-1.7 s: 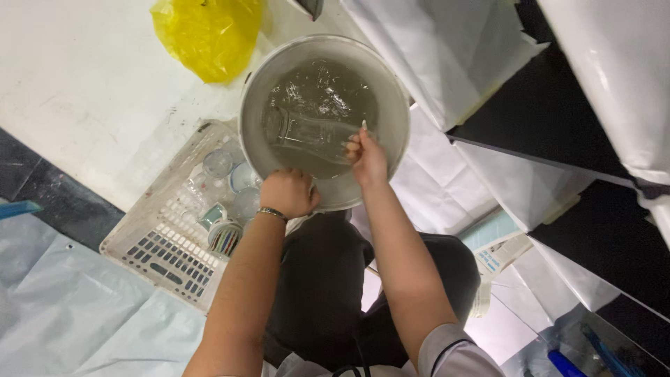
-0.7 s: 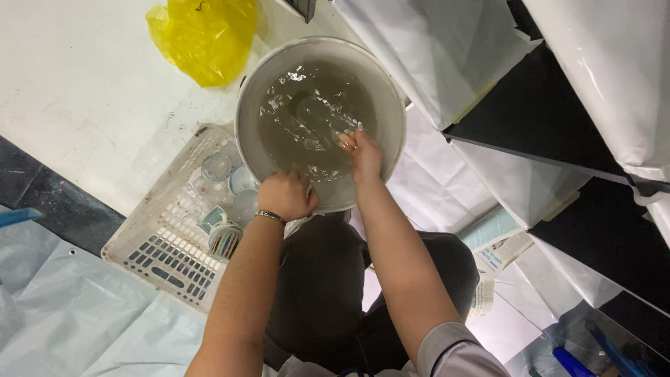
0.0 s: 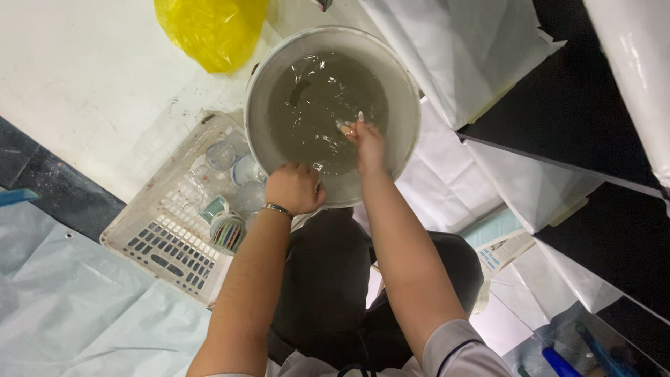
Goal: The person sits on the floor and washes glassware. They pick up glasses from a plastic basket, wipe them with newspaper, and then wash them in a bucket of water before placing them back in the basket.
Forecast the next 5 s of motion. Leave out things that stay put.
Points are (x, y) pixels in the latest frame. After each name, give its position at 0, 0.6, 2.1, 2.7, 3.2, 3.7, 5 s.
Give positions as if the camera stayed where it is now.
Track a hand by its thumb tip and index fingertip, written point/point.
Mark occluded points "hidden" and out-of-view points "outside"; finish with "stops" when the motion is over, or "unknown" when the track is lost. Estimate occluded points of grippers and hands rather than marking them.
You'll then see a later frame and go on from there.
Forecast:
tall clear curved drinking glass: (320, 109) (332, 103) (332, 125) (341, 130) (335, 138) (334, 127) (339, 114)
right hand: (362, 120)/(356, 124) (314, 113)/(320, 111) (329, 135)/(341, 136) (328, 138)/(334, 135) (313, 146)/(330, 147) (321, 138)/(336, 144) (337, 111)/(343, 120)

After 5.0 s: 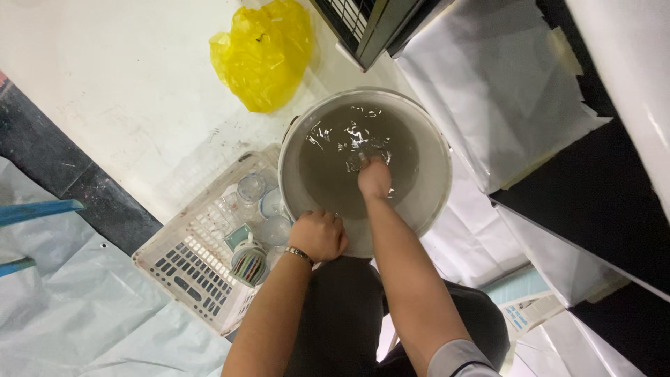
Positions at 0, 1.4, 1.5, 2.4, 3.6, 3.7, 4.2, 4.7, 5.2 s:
tall clear curved drinking glass: (366, 160) (363, 179) (366, 179) (341, 180) (368, 166) (368, 165) (367, 174) (369, 164) (367, 164)
right hand: (365, 157)/(369, 166) (417, 188)/(407, 192) (417, 190)/(409, 192) (342, 170)/(350, 174) (354, 176)/(355, 172) (352, 174)/(358, 171) (360, 181)/(358, 177) (361, 178)/(361, 177) (362, 181)/(362, 181)

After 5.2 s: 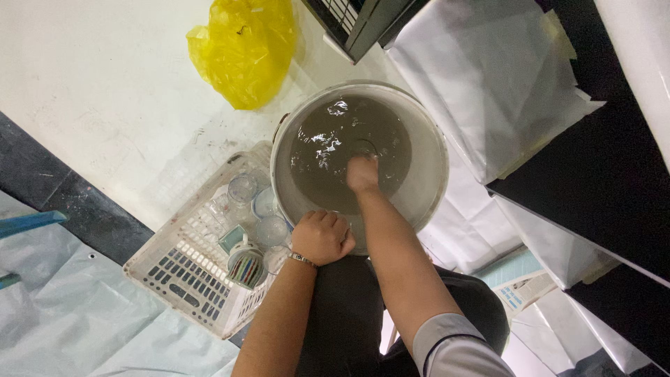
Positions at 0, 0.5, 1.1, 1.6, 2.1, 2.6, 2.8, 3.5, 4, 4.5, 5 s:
tall clear curved drinking glass: (362, 152) (359, 156) (357, 171) (345, 173) (352, 174) (352, 184) (354, 172) (356, 157) (358, 139) (345, 166) (355, 177)
left hand: (348, 228)/(339, 227) (348, 228)/(339, 228) (349, 228)/(341, 227) (348, 229)/(341, 228) (346, 226)/(339, 224) (345, 225)/(339, 224) (345, 226)/(338, 226) (345, 220)/(339, 219) (346, 220)/(337, 222) (348, 223)/(336, 219) (352, 208)/(297, 166)
right hand: (357, 170)/(357, 170) (353, 171)/(352, 171) (343, 187)/(343, 184) (342, 177)/(338, 178) (346, 181)/(345, 182) (345, 178)/(345, 180) (346, 172)/(346, 174) (345, 182)/(345, 166) (358, 146)/(360, 143) (384, 182)/(373, 177) (403, 188)/(391, 186)

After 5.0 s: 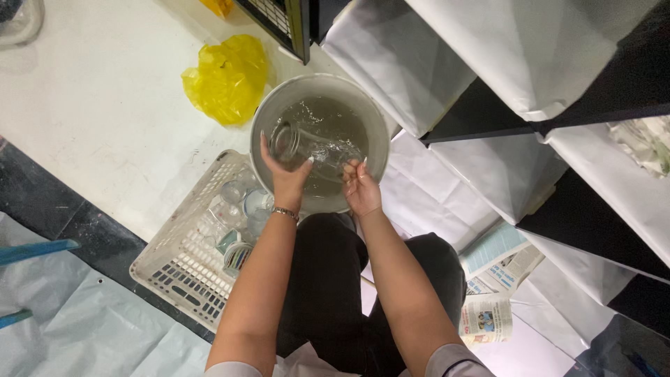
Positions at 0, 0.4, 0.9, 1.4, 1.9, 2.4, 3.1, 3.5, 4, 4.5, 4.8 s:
tall clear curved drinking glass: (316, 150) (302, 157) (294, 174) (264, 200) (288, 150) (304, 185) (274, 193) (277, 191) (281, 186) (282, 179) (289, 168)
left hand: (311, 164)/(264, 136) (316, 154)/(288, 130) (312, 171)/(284, 146) (276, 190)/(241, 159) (309, 163)/(268, 134) (271, 185)/(267, 168) (213, 193)/(226, 169) (211, 200)/(230, 163) (217, 198)/(236, 162) (221, 184)/(238, 156) (234, 172)/(249, 149)
right hand: (364, 163)/(353, 163) (346, 172)/(330, 175) (338, 171)/(346, 172) (334, 211)/(339, 170) (380, 258)/(389, 233) (367, 198)/(375, 167) (344, 168)/(336, 162) (353, 169)/(341, 158) (360, 157)/(357, 160) (358, 152)/(323, 142) (356, 142)/(338, 134)

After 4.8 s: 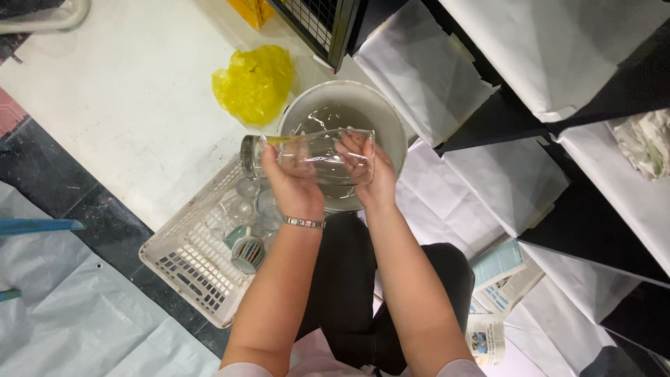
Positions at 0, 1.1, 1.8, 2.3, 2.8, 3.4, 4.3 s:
tall clear curved drinking glass: (309, 157) (332, 158) (327, 169) stops
left hand: (265, 150)/(276, 137) (321, 171)/(311, 176) (318, 166)/(308, 171) stops
right hand: (370, 141)/(354, 134) (339, 151)/(340, 147) (329, 159)/(333, 162) (335, 161)/(338, 162) stops

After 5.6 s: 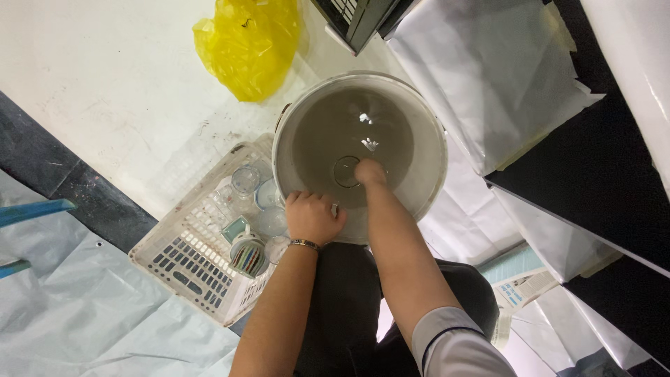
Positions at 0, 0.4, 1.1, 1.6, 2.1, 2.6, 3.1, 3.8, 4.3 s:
left hand: (339, 206)/(329, 209) (338, 207)/(328, 210) (339, 207)/(328, 209) (326, 198)/(317, 206) (331, 138)/(329, 159) (344, 132)/(334, 146) (328, 158)/(327, 159) (331, 159)/(331, 161) (331, 163)/(330, 163)
right hand: (362, 168)/(360, 165) (365, 173)/(365, 178) (372, 162)/(371, 163) (359, 175)/(358, 182) (341, 171)/(342, 178) (358, 170)/(352, 177) (359, 172)/(360, 174) (360, 172)/(359, 175) (361, 177)/(363, 172)

